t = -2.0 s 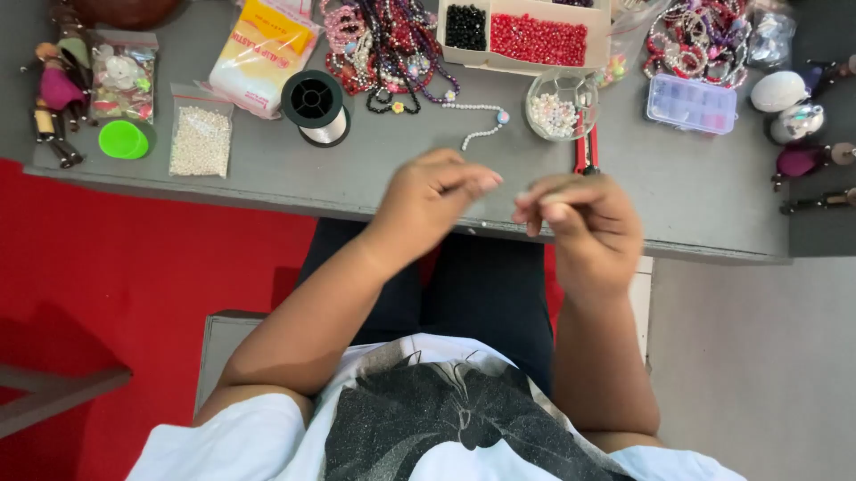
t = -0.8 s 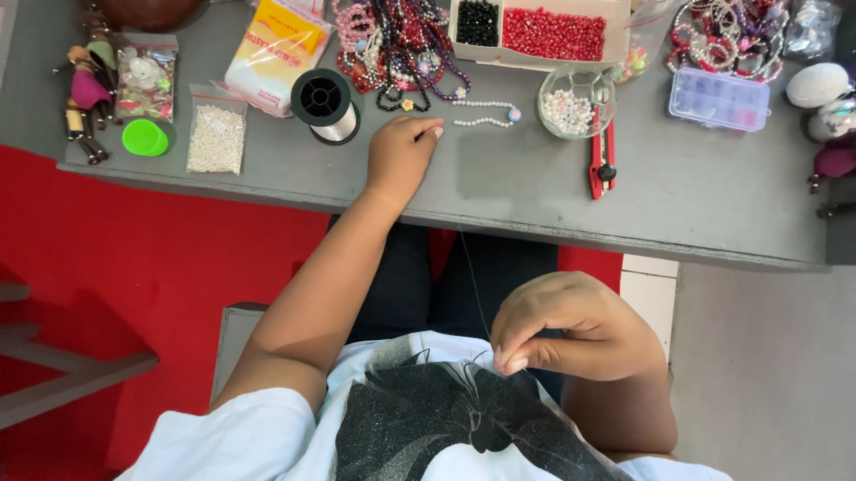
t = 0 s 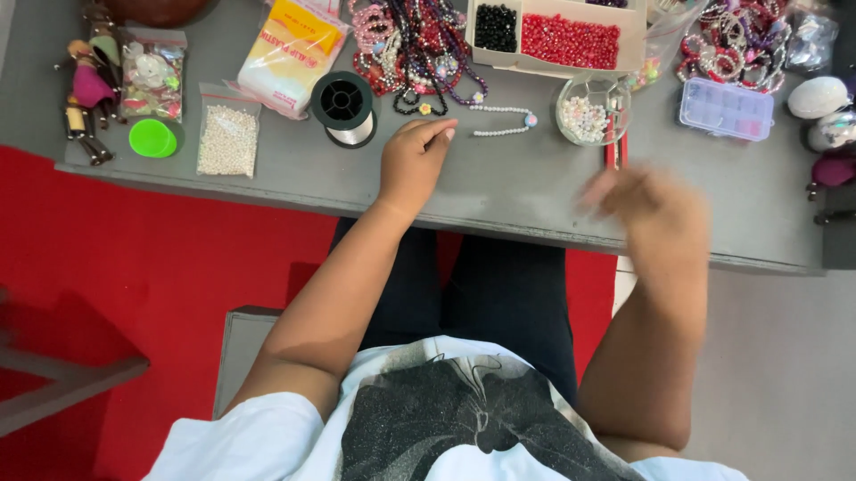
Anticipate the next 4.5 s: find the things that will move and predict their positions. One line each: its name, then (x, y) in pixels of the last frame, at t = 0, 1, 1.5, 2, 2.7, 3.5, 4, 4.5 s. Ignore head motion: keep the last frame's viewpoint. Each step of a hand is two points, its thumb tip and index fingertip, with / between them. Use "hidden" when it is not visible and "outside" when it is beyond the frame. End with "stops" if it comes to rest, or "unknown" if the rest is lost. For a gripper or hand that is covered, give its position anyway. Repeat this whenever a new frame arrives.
pale blue beaded bracelet strand on clear thread: (530, 120) (473, 179) (502, 133) (485, 147) (478, 164) (478, 191) (505, 160) (527, 154)
left hand: (448, 131)/(455, 122) (457, 198)/(466, 193) (448, 199)/(459, 197) (433, 179)/(441, 171) (427, 134)/(438, 129) (470, 113)/(485, 106) (447, 105)/(460, 101) (445, 146)/(453, 140)
right hand: (624, 197)/(591, 205) (436, 108)/(433, 94) (415, 101)/(415, 98) (461, 118)/(454, 121) (509, 148)/(504, 141) (541, 174)/(539, 168) (578, 184)/(577, 183) (624, 157)/(622, 157)

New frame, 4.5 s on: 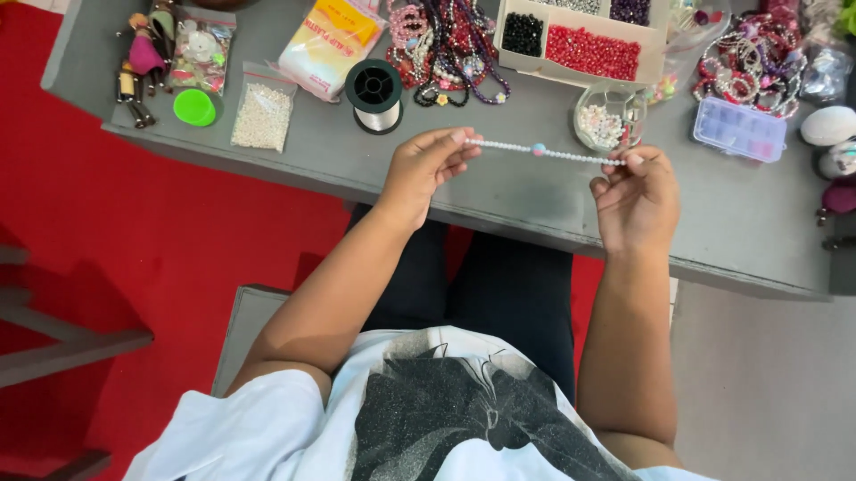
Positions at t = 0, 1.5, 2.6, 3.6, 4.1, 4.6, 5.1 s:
pale blue beaded bracelet strand on clear thread: (539, 150) (506, 194) (532, 159) (496, 204) stops
left hand: (462, 133)/(470, 129) (520, 166)/(530, 173) (480, 145)/(488, 146) (499, 179)/(509, 185) (505, 152)/(516, 151) stops
right hand: (633, 159)/(630, 159) (527, 184)/(526, 180) (600, 153)/(597, 155) (508, 179)/(505, 177) (515, 181)/(513, 177) stops

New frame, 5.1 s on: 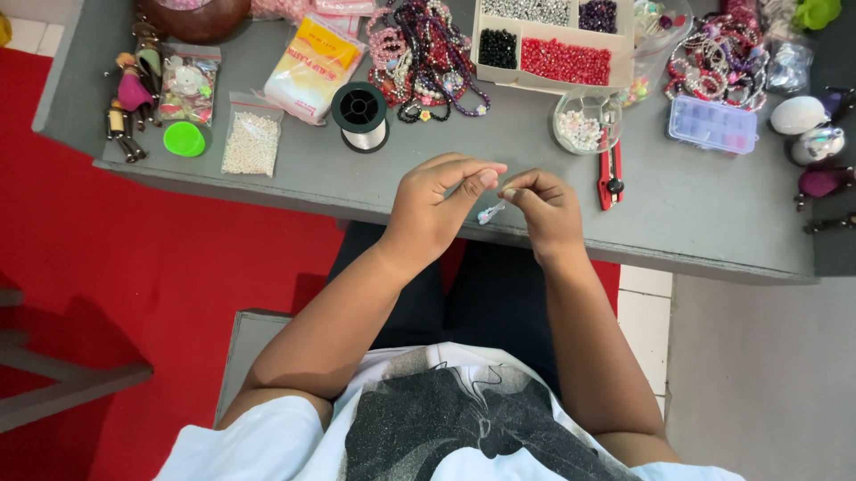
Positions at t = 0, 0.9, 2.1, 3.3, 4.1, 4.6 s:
pale blue beaded bracelet strand on clear thread: (488, 214) (493, 180) (496, 200) (491, 200) (472, 204) (480, 203)
left hand: (491, 167)/(503, 164) (456, 149)/(468, 148) (505, 166)/(496, 153) (495, 157)/(500, 159) (494, 159)/(498, 162) (496, 165)/(500, 167)
right hand: (507, 192)/(504, 189) (580, 139)/(581, 136) (531, 151)/(536, 144) (508, 162)/(507, 157) (499, 176)/(500, 152) (509, 172)/(510, 167)

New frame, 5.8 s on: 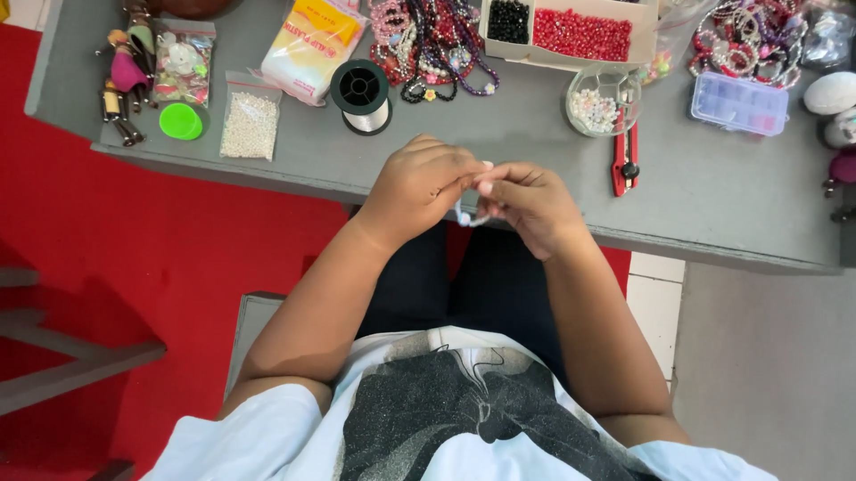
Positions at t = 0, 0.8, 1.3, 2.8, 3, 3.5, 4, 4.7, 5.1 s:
pale blue beaded bracelet strand on clear thread: (464, 218) (508, 160) (503, 151) (485, 205) (507, 176) (493, 177) (497, 175) (501, 167) (497, 167)
left hand: (475, 164)/(487, 177) (476, 127)/(481, 116) (463, 110)/(469, 101) (525, 172)/(528, 174) (518, 152)/(520, 155) (491, 133)/(495, 129) (494, 126)/(498, 123) (484, 130)/(497, 116) (489, 128)/(489, 105)
right hand: (479, 185)/(474, 180) (578, 149)/(579, 149) (583, 146)/(585, 147) (550, 142)/(548, 143) (542, 138)/(538, 136) (496, 143)/(496, 135) (492, 136)/(492, 131) (499, 139)/(497, 140) (494, 142)/(493, 144)

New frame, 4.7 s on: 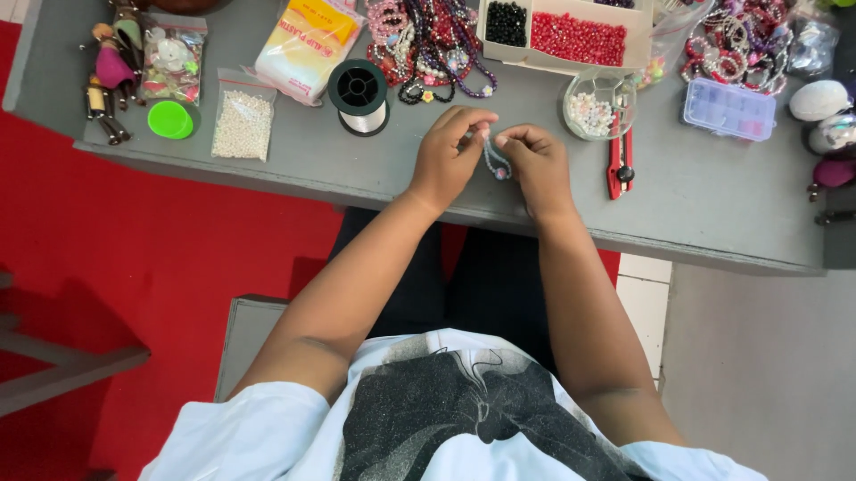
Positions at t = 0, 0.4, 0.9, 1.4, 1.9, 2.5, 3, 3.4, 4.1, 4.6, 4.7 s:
left hand: (483, 130)/(497, 115) (488, 128)/(487, 105) (482, 132)/(483, 98) (488, 135)/(500, 107) (483, 135)/(497, 118) (488, 148)/(498, 134) (492, 135)/(498, 127) (479, 125)/(487, 117) (496, 150)/(501, 112) (487, 142)/(493, 107) (485, 142)/(496, 136)

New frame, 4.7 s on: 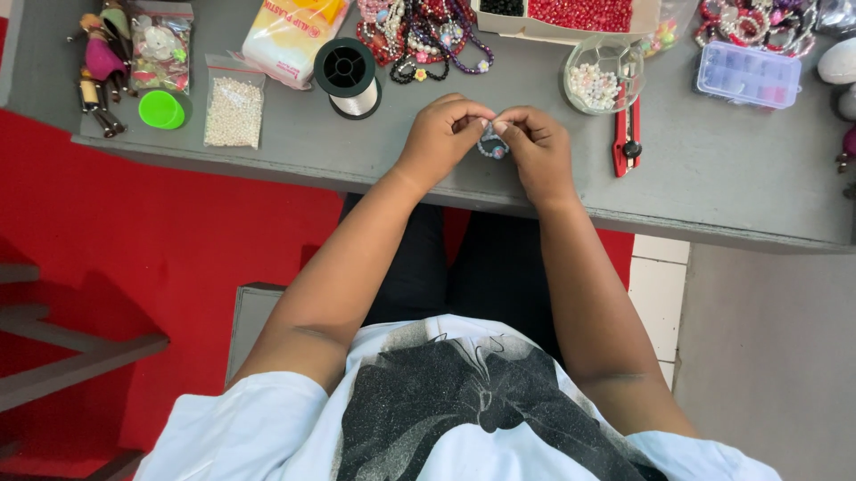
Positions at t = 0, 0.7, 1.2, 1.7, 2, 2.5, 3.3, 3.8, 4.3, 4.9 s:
pale blue beaded bracelet strand on clear thread: (495, 147) (495, 145) (494, 142) (496, 140) (496, 138) (496, 135) (485, 134) (485, 136) (483, 136) (475, 135)
left hand: (481, 121)/(492, 114) (486, 107)/(495, 106) (468, 98)/(476, 107) (464, 95)/(469, 104) (462, 95)/(467, 105) (463, 96)/(469, 107) (495, 97)/(494, 66) (488, 97)/(493, 80) (489, 106)/(495, 103) (466, 83)/(469, 75)
right hand: (495, 123)/(494, 121) (502, 120)/(500, 117) (518, 114)/(519, 117) (530, 107)/(532, 113) (539, 105)/(541, 114) (543, 105)/(544, 113) (525, 105)/(522, 104) (518, 97)/(530, 111) (526, 76)/(522, 92) (479, 127)/(472, 77)

